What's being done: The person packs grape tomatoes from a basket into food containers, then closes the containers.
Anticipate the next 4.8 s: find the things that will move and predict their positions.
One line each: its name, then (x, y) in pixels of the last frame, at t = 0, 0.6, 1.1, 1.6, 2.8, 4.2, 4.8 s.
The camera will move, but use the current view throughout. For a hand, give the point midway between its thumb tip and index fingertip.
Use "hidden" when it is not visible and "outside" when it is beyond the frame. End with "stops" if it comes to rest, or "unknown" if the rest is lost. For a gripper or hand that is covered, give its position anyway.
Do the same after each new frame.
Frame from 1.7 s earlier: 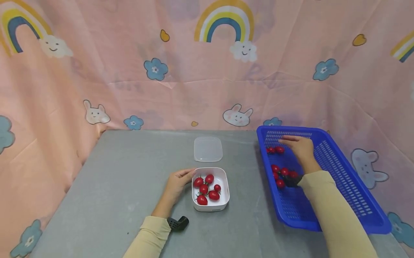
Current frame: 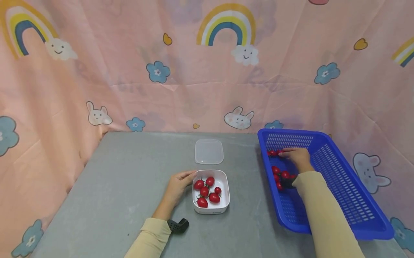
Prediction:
red grape tomato: (280, 153) (284, 136) (274, 128) (252, 138) (224, 159) (204, 181) (203, 183)
right hand: (286, 151) (292, 134) (280, 125) (261, 136) (232, 157) (210, 179) (210, 182)

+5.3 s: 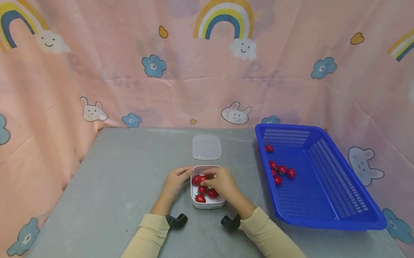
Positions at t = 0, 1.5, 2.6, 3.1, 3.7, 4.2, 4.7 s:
red grape tomato: (270, 149) (270, 149) (270, 148) (269, 148) (269, 123) (235, 137) (219, 159)
right hand: (208, 179) (276, 133) (276, 143) (275, 146) (274, 119) (243, 133) (226, 156)

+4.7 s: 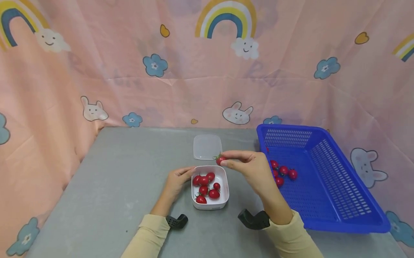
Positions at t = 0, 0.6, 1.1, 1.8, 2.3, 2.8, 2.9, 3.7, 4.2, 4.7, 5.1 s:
red grape tomato: (221, 161) (203, 180) (199, 185) (198, 187) (199, 192) stops
right hand: (227, 157) (209, 177) (204, 183) (203, 185) (212, 176) (244, 153) (249, 149) (279, 128) (282, 133) (279, 138) (274, 143)

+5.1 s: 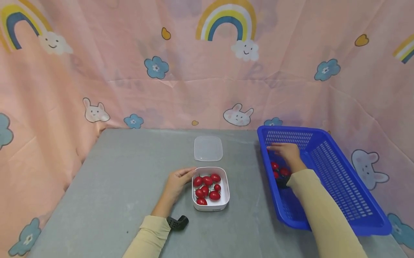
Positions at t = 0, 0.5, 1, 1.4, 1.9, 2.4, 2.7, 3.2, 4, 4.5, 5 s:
red grape tomato: (268, 150) (269, 150) (278, 127) (263, 129) (249, 148) (227, 165) (216, 172) (206, 178) (200, 182) stops
right hand: (275, 144) (271, 147) (285, 124) (271, 125) (257, 144) (235, 161) (224, 169) (212, 175) (206, 182) (211, 181) (250, 164)

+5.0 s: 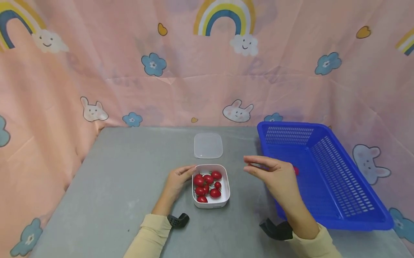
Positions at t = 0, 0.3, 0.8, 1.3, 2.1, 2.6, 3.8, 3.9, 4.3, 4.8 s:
red grape tomato: (275, 163) (275, 163) (275, 163) (275, 163) (275, 163) (275, 162) (276, 152) (281, 147) (277, 140) (258, 141)
right hand: (250, 161) (270, 148) (286, 143) (290, 146) (283, 154) (279, 155) (281, 150) (285, 144) (283, 135) (265, 138)

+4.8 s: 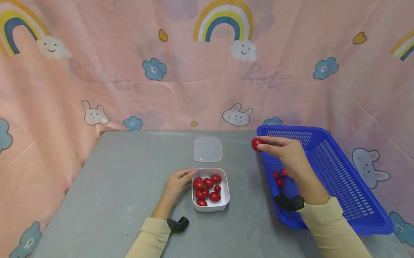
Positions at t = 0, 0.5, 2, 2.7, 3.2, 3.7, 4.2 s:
red grape tomato: (257, 144) (236, 156) (213, 176) (206, 176) stops
right hand: (264, 141) (243, 152) (218, 174) (210, 175) (213, 174) (231, 165) (275, 140)

